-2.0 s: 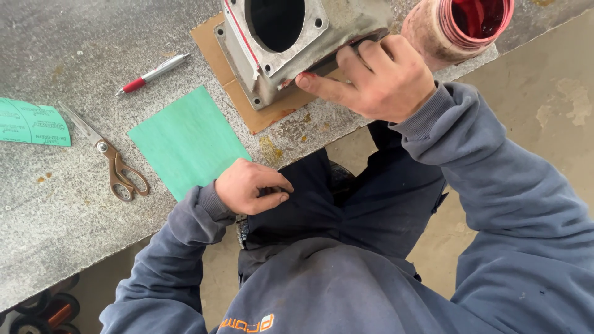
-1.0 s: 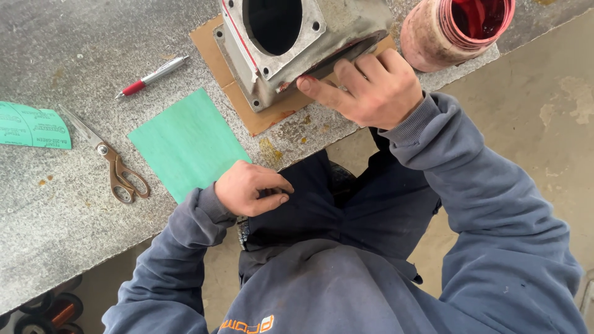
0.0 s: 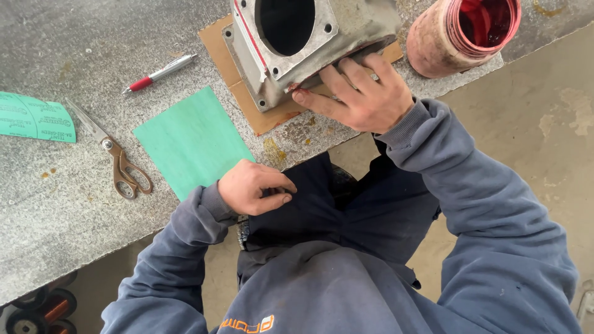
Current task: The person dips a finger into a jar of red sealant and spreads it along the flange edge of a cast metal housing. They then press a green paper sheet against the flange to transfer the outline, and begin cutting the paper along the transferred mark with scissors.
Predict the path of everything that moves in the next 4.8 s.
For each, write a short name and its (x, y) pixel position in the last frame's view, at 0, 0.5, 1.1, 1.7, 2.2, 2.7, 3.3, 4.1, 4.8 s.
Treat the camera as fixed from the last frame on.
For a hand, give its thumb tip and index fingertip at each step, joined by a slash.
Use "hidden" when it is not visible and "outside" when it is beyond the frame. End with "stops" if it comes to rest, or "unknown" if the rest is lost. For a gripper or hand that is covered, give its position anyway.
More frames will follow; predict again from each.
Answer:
right hand: (323, 96)/(292, 88) (323, 97)/(289, 90) (324, 97)/(290, 91) (339, 86)/(312, 77) (350, 79)/(339, 64) (350, 79)/(355, 55) (351, 78)/(355, 52) (330, 93)/(358, 53) (330, 88)/(369, 45)

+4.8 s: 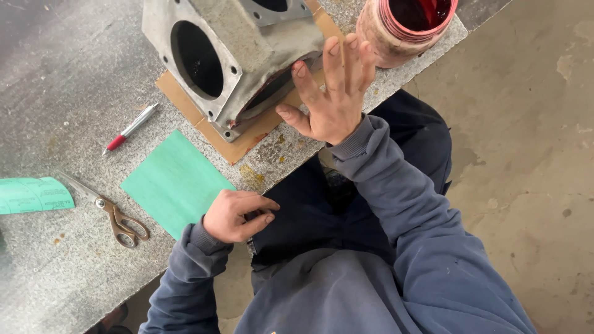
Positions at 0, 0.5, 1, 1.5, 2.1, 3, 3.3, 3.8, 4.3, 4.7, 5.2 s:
right hand: (283, 108)/(298, 64) (293, 103)/(313, 51) (290, 103)/(315, 52) (292, 102)/(322, 49) (290, 100)/(324, 47) (292, 100)/(323, 52) (291, 105)/(318, 54) (289, 109)/(311, 60) (288, 111)/(308, 62) (286, 119)/(303, 68) (327, 101)/(349, 43)

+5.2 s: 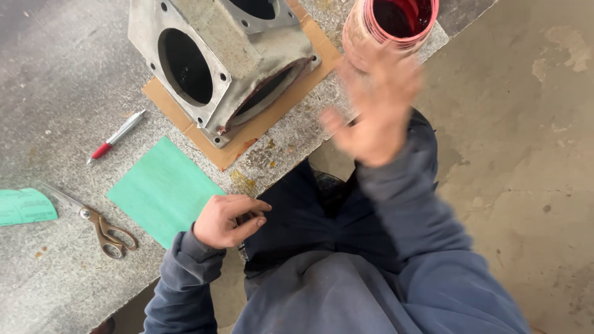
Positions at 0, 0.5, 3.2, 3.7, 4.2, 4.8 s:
left hand: (259, 219)/(266, 208) (258, 224)/(265, 211) (267, 234)/(274, 226) (267, 234)/(274, 225) (267, 232)/(274, 224) (273, 233)/(278, 223)

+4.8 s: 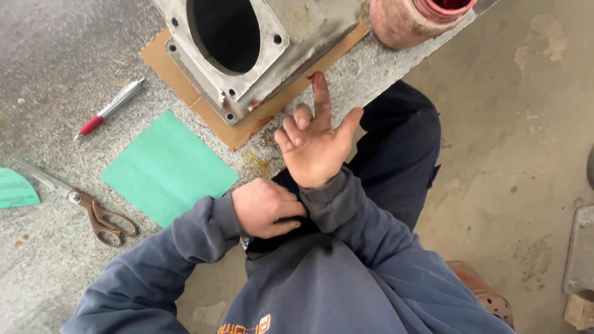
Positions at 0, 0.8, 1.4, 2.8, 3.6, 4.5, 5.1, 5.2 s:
right hand: (364, 113)/(318, 77) (353, 108)/(317, 73) (352, 115)/(315, 73) (291, 134)/(305, 80) (280, 142)/(302, 83) (266, 161)/(284, 92) (250, 172)/(271, 98) (247, 171)/(269, 99)

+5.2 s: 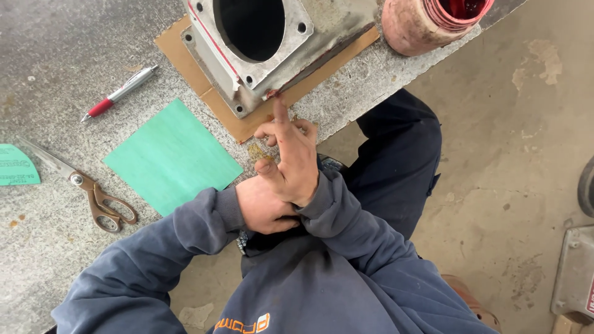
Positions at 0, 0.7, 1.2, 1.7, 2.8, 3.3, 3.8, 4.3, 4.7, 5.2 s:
pink jar of red sealant: (433, 19) (433, 19) (433, 19) (433, 19) (433, 19) (433, 19) (433, 19) (433, 19) (433, 19) (462, 27)
left hand: (290, 226)/(300, 214) (292, 226)/(298, 216) (293, 227)/(299, 217) (294, 226)/(297, 216) (293, 227)/(298, 217) (291, 227)/(297, 217) (291, 228)/(297, 217) (293, 227)/(299, 217) (434, 69)/outside (443, 55)/outside
right hand: (258, 167)/(283, 99) (246, 165)/(271, 101) (250, 162)/(276, 99) (300, 124)/(331, 77) (316, 111)/(345, 62) (319, 105)/(358, 55) (328, 103)/(373, 47) (423, 59)/(476, 10) (458, 67)/(473, 17) (468, 106)/(470, 49)

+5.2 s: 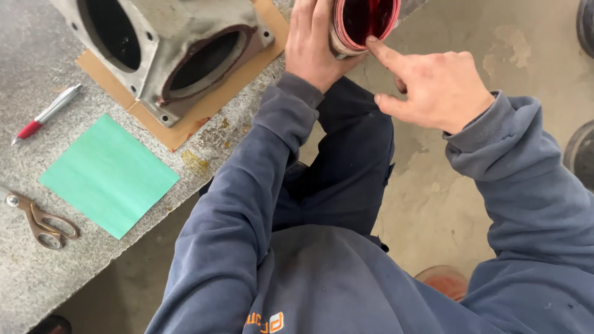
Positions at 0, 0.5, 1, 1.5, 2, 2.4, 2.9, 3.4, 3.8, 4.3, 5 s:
pink jar of red sealant: (360, 20) (366, 42) (382, 49) (385, 55) (381, 57) (363, 50) (328, 40) (300, 55) (300, 55) (300, 55) hidden
left hand: (362, 48)/outside (357, 61)/(342, 16) (359, 62)/(368, 22) (352, 57)/(371, 35) (354, 55)/(367, 34) (353, 49)/(338, 16) (343, 43)/(303, 11) (235, 205)/(236, 197) (279, 202)/(282, 187) (274, 203)/(271, 184) (221, 199)/(211, 190)
right hand: (381, 98)/(367, 41) (385, 112)/(371, 64) (394, 114)/(385, 71) (383, 124)/(385, 78) (362, 126)/(383, 77) (375, 136)/(371, 100) (422, 139)/(412, 98) (261, 102)/(259, 64) (427, 150)/(406, 128) (370, 164)/(342, 143) (274, 184)/(262, 168)

